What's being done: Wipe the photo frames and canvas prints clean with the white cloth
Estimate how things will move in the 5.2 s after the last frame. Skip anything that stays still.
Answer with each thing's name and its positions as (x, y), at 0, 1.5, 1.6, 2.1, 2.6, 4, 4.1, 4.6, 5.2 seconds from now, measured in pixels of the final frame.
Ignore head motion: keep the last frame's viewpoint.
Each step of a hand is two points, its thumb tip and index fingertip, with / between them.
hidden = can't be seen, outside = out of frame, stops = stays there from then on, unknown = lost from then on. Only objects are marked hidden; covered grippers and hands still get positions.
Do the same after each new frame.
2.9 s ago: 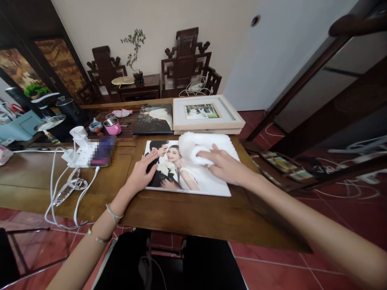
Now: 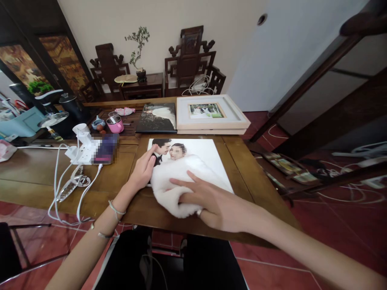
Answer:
white fluffy cloth: (184, 184) (229, 183) (226, 176) (176, 163) (252, 138) (267, 160) (268, 161) (235, 172) (229, 170)
white wedding canvas print with yellow stand: (187, 164) (182, 164) (183, 164) (184, 163) (204, 135) (191, 159) (191, 160) (185, 166) (182, 162)
left hand: (155, 157)/(160, 146) (154, 159)/(151, 148) (154, 158)/(151, 147) (131, 146)/(140, 143) (153, 154)/(158, 152) (154, 155)/(155, 151) (154, 156)/(155, 152) (155, 156)/(156, 153) (161, 168)/(152, 155)
right hand: (205, 210)/(176, 209) (245, 215)/(219, 209) (235, 204)/(210, 195) (159, 184)/(154, 177) (223, 156)/(233, 170) unknown

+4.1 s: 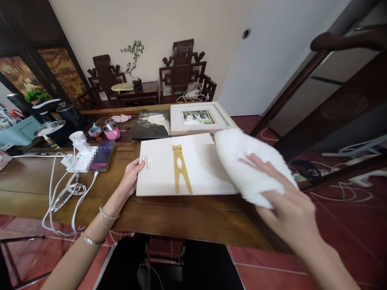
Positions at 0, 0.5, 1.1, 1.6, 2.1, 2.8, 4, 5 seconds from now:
white fluffy cloth: (253, 165) (226, 176) (220, 174) (216, 170) (208, 155) (206, 154) (222, 184) (195, 186)
white wedding canvas print with yellow stand: (184, 165) (179, 171) stops
left hand: (149, 162)/(150, 158) (150, 162)/(151, 159) (156, 174)/(148, 161) (153, 174)/(146, 165) (154, 173)/(156, 161) (154, 170)/(154, 157) stops
right hand: (255, 194)/(254, 206) (233, 198)/(210, 198) (224, 195)/(202, 190) (222, 193)/(198, 188) (210, 171)/(191, 167) (210, 171)/(191, 168) (235, 212)/(208, 210) (199, 211)/(175, 204)

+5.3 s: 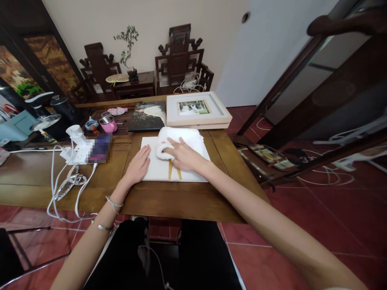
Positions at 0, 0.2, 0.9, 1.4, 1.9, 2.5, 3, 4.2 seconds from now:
white fluffy cloth: (181, 144) (179, 161) (174, 150) (178, 153) (174, 175) (158, 136) (204, 148) (205, 156)
right hand: (177, 159)/(162, 154) (180, 182)/(164, 178) (168, 168)/(156, 164) (172, 171)/(159, 165) (180, 195)/(165, 199) (151, 144)/(143, 146) (210, 164)/(193, 163) (219, 172)/(203, 176)

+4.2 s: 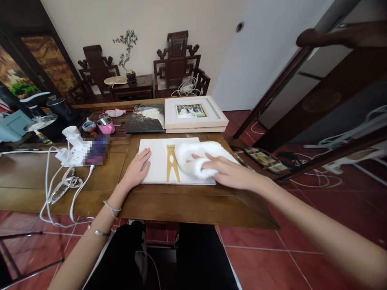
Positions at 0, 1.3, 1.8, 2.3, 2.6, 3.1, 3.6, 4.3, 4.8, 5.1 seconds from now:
white fluffy cloth: (204, 160) (197, 153) (193, 156) (188, 183) (177, 155) (177, 179) (171, 144) (175, 151) (172, 174) (169, 142)
left hand: (150, 162)/(153, 152) (150, 162)/(153, 152) (150, 162)/(154, 152) (149, 162)/(153, 152) (148, 161)/(153, 152) (148, 161)/(153, 153) (149, 161)/(153, 152) (148, 159)/(152, 150) (145, 156)/(149, 148) (148, 161)/(153, 152)
right hand: (217, 175)/(201, 179) (194, 170)/(179, 166) (192, 171)/(174, 167) (185, 207)/(168, 205) (175, 172)/(160, 168) (176, 202)/(161, 200) (166, 159)/(156, 154) (168, 168)/(158, 161) (177, 195)/(162, 195) (162, 152)/(152, 151)

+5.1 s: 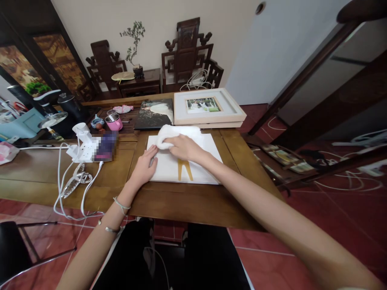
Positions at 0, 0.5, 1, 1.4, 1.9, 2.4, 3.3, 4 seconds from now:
white fluffy cloth: (179, 138) (198, 139) (224, 171) (211, 137) (234, 183) (207, 141) (200, 150) (192, 143)
right hand: (172, 149)/(161, 148) (190, 140)/(180, 141) (239, 194)/(214, 193) (211, 146)/(197, 145) (251, 206)/(224, 208) (201, 154)/(187, 151) (197, 168)/(181, 164) (184, 156)/(172, 151)

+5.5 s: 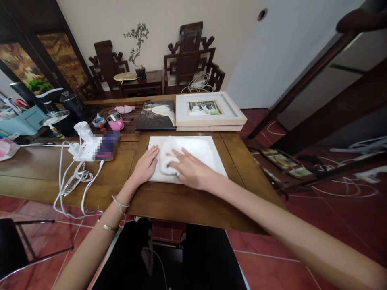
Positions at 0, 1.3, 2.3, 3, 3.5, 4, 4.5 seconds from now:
white fluffy cloth: (186, 157) (178, 139) (200, 139) (216, 143) (234, 188) (213, 143) (227, 179)
right hand: (181, 173)/(168, 168) (170, 142)/(164, 146) (192, 138)/(183, 139) (216, 154)/(203, 156) (251, 212)/(224, 213) (209, 155)/(195, 153) (236, 196)/(210, 190)

